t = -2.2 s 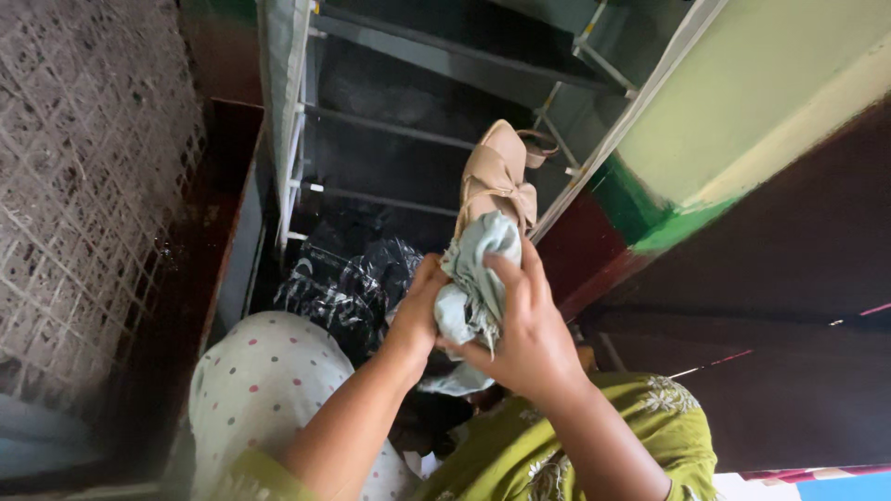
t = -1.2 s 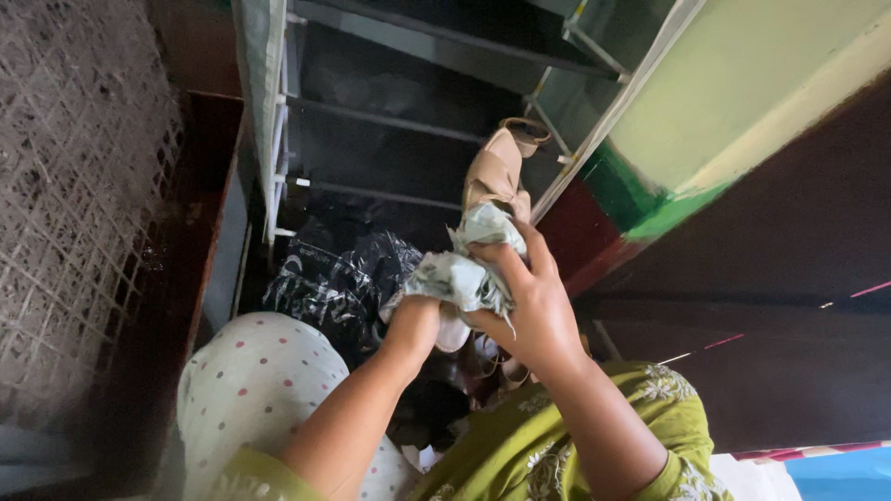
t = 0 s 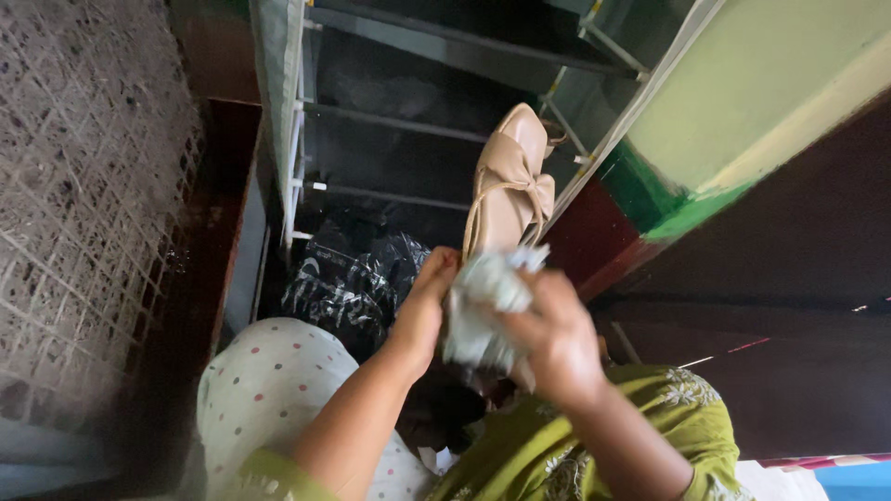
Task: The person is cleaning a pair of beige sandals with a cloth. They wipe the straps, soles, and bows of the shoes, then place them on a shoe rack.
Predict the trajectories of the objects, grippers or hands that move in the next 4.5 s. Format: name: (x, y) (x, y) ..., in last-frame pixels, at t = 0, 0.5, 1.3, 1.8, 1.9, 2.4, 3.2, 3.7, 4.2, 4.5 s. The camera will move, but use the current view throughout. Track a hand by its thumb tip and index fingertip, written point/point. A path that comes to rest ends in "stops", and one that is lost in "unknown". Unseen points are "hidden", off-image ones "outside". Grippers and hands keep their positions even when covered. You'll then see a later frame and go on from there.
beige sandal with bow: (501, 223) (483, 216) (476, 217) (462, 219) (462, 221) (462, 229) (464, 235) (469, 235) (456, 236) (451, 230)
pale blue cloth: (487, 306) (503, 257) (489, 268) (490, 263) (470, 289) (452, 309) (477, 281) (476, 289) (464, 296) (457, 291)
left hand: (450, 263)/(467, 269) (444, 260)/(459, 268) (428, 269)/(441, 268) (416, 260)/(429, 264) (417, 265)/(428, 262) (418, 257)/(426, 260) (416, 273)/(425, 280) (417, 279)/(424, 287) (407, 280)/(417, 282) (404, 271)/(415, 276)
right hand: (498, 332)/(478, 300) (509, 297)/(499, 248) (504, 309)/(489, 264) (493, 302)/(486, 254) (470, 317)/(459, 286) (454, 338)/(438, 314) (479, 323)/(473, 274) (475, 324)/(472, 283) (465, 328)/(459, 296) (465, 323)/(452, 292)

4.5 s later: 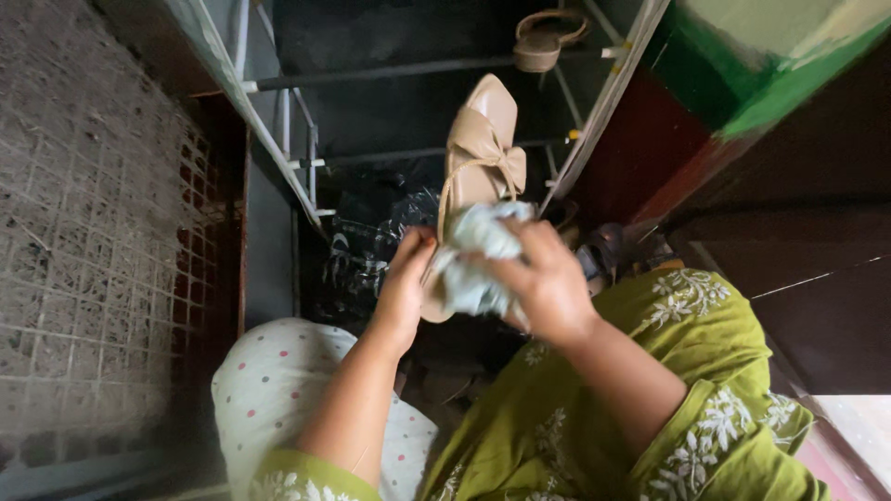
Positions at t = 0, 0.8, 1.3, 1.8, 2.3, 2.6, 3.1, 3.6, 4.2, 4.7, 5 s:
beige sandal with bow: (471, 192) (468, 204) (460, 198) (469, 203) (489, 208) (491, 201) (476, 200) (471, 201) (484, 205) (486, 203) (496, 202)
pale blue cloth: (479, 259) (453, 305) (451, 307) (460, 299) (475, 280) (495, 253) (493, 250) (495, 256) (475, 280) (475, 275) (504, 247)
left hand: (428, 245)/(442, 248) (426, 244)/(434, 244) (419, 241)/(430, 240) (430, 244)/(442, 246) (444, 255)/(449, 257) (447, 255)/(455, 262) (433, 246)/(443, 248) (431, 243)/(442, 248) (441, 251)/(450, 251) (443, 248)/(448, 251) (452, 256)/(457, 264)
right hand: (494, 291)/(471, 261) (472, 339)/(438, 326) (474, 345)/(444, 325) (481, 328)/(449, 310) (496, 310)/(460, 281) (498, 290)/(484, 243) (500, 288)/(489, 243) (511, 291)/(485, 250) (487, 298)/(460, 278) (494, 310)/(465, 264) (506, 279)/(495, 226)

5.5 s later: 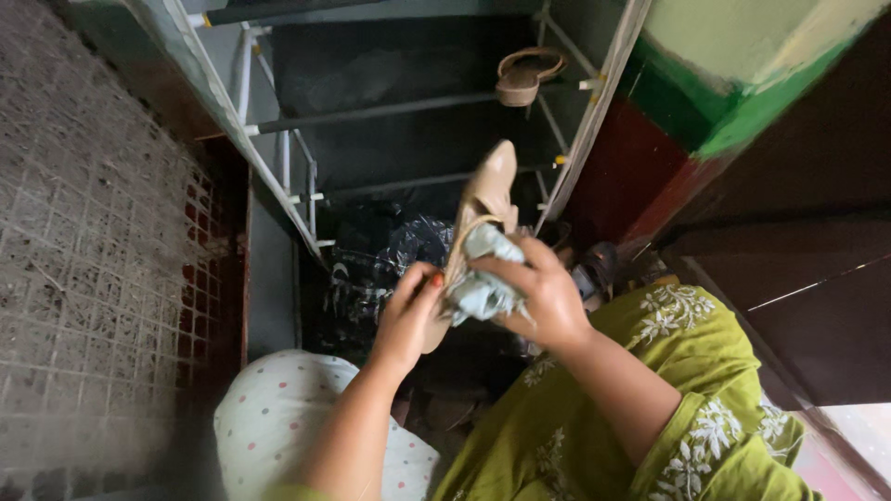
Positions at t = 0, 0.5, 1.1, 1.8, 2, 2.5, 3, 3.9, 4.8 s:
beige sandal with bow: (476, 230) (468, 231) (469, 228) (459, 223) (459, 230) (451, 238) (390, 189) outside outside
pale blue cloth: (486, 276) (475, 292) (484, 272) (480, 284) (465, 328) (557, 229) (516, 178) (483, 172) (498, 149)
left hand: (439, 277)/(445, 282) (431, 276)/(438, 277) (434, 274)/(439, 277) (417, 266)/(432, 266) (421, 266)/(433, 269) (414, 267)/(426, 271) (396, 219)/(393, 213) outside outside
right hand: (495, 312)/(477, 263) (483, 326)/(461, 282) (489, 310)/(478, 260) (491, 318)/(472, 266) (483, 359)/(447, 323) (559, 244)/(570, 200) (522, 150)/(515, 146) (515, 155)/(508, 137) (520, 134)/(509, 125)

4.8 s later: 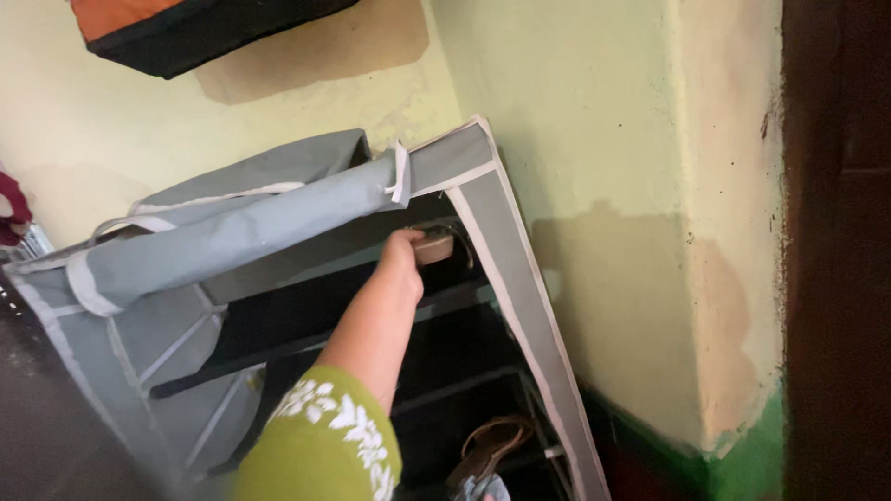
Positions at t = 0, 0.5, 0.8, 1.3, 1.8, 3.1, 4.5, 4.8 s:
beige sandal with bow: (437, 245) (448, 267) (473, 260) (458, 257) stops
pale blue cloth: (484, 490) (486, 491) (486, 492) outside outside (395, 461) (347, 486) (347, 486)
left hand: (420, 230)/(427, 234) (437, 235)/(447, 240) (455, 237)/(444, 243) (370, 298)/(342, 297) (302, 339)/(280, 338) (171, 404)/(124, 390) (164, 407)/(151, 403) (161, 407)/(147, 404)
right hand: (498, 474)/(493, 463) (528, 475)/(518, 464) (505, 479)/(497, 468) outside/(491, 481) outside/(483, 485) (390, 476)/(401, 442) (214, 389)/(203, 375) (214, 387)/(203, 376)

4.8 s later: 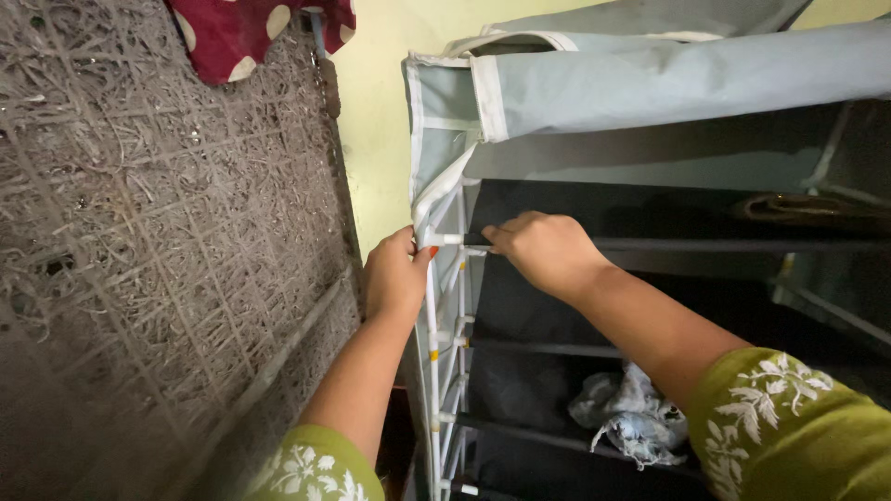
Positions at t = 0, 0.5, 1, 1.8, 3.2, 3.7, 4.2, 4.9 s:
beige sandal with bow: (753, 441) (753, 441) (753, 441) (709, 435) (624, 493) outside outside outside
pale blue cloth: (631, 415) (631, 415) (631, 415) (656, 386) outside outside outside outside
left hand: (434, 248)/(418, 239) (439, 247)/(429, 242) (428, 259)/(414, 234) (636, 420)/(630, 368) outside outside outside outside
right hand: (504, 250)/(491, 233) (500, 249)/(487, 234) (612, 312)/(625, 275) (715, 453)/(699, 471) outside outside outside outside

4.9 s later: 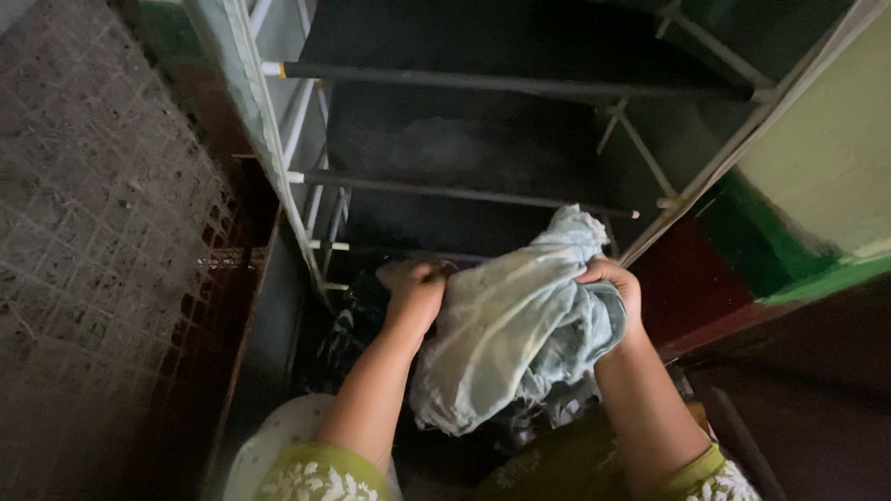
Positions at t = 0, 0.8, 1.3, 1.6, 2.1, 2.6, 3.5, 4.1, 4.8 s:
beige sandal with bow: (404, 276) (433, 235) (423, 264) (437, 272) (430, 232) (452, 275) (471, 230) (447, 232) (449, 253)
pale blue cloth: (522, 323) (468, 314) (529, 352) (546, 259) (470, 313) (520, 306) (513, 277) (545, 252) (531, 257)
left hand: (444, 269)/(446, 264) (453, 259)/(453, 264) (413, 238)/(415, 250) (437, 249)/(431, 249) (443, 252)/(438, 256) (441, 242)/(429, 272) (441, 232)/(447, 257) (449, 247)/(447, 246) (483, 266)/(475, 260)
right hand: (582, 277)/(564, 257) (461, 309)/(485, 254) (520, 323)/(521, 279) (573, 238)/(554, 229) (471, 335)/(479, 268) (514, 283)/(511, 264) (491, 297)/(513, 248) (521, 244)/(550, 210) (533, 281)/(518, 234)

